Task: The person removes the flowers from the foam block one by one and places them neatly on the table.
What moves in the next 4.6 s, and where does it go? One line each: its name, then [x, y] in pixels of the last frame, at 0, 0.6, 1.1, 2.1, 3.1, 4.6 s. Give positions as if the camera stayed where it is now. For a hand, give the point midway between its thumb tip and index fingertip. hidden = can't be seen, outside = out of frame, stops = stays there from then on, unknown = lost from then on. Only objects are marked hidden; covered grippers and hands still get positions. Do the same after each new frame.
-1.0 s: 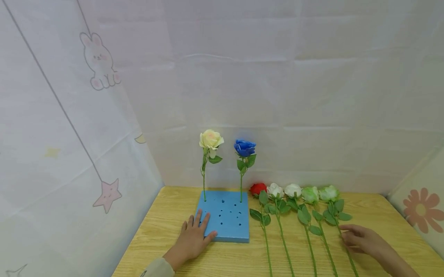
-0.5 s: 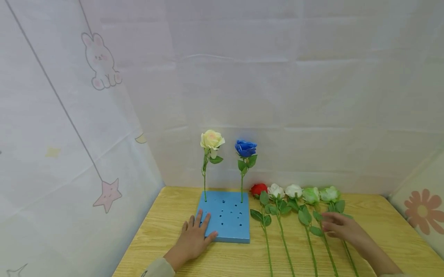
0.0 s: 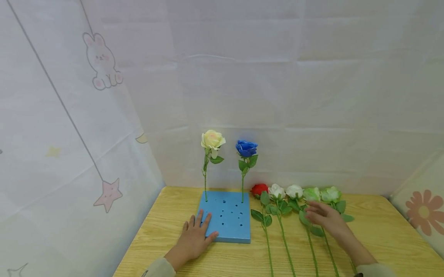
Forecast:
right hand: [301, 207] [288, 203] [278, 198] [264, 191] [250, 188] [237, 187]

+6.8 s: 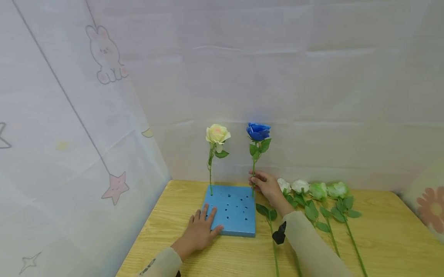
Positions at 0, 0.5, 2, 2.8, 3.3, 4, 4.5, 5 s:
blue artificial rose: [257, 150] [262, 154] [303, 178] [330, 184] [344, 189] [356, 197] [364, 199] [369, 201]
right hand: [245, 176] [252, 182] [297, 211] [325, 217] [341, 224] [354, 228] [362, 228] [366, 230]

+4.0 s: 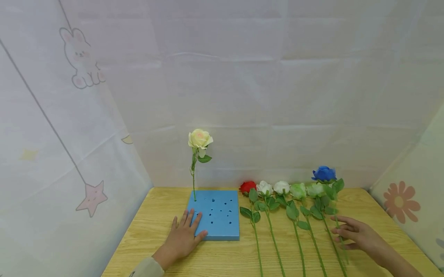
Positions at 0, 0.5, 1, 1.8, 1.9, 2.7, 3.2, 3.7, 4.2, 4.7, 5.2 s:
blue artificial rose: [330, 194] [337, 195] [342, 197] [346, 205] [346, 205] [342, 201] stops
right hand: [331, 224] [338, 223] [342, 225] [350, 226] [350, 227] [349, 223] [338, 210] [316, 200] [300, 196] [284, 192] [270, 191]

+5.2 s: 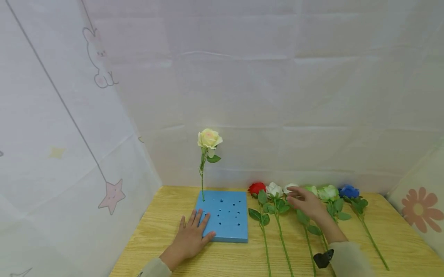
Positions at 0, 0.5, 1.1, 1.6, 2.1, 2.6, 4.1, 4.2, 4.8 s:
right hand: [281, 193] [268, 192] [248, 188] [233, 185] [225, 182] [215, 180] [196, 181] stops

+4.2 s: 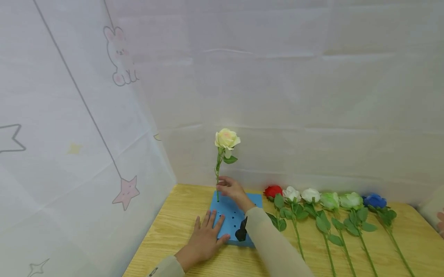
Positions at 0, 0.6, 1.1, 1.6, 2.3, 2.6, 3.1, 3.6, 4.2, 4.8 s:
pale yellow artificial rose: [221, 156] [221, 155] [222, 151] [233, 153] [254, 159] [266, 164] [290, 173] [309, 184] [331, 193] [356, 200]
right hand: [211, 182] [208, 181] [209, 178] [221, 182] [244, 190] [256, 195] [279, 206] [297, 217] [320, 227] [351, 234]

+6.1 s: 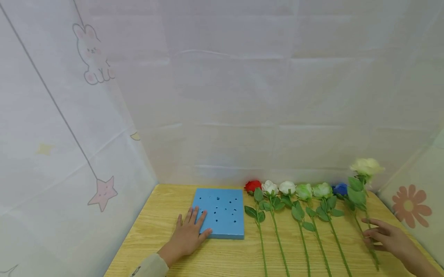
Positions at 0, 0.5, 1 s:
pale yellow artificial rose: [363, 195] [370, 200] [372, 203]
right hand: [361, 226] [369, 228] [377, 230]

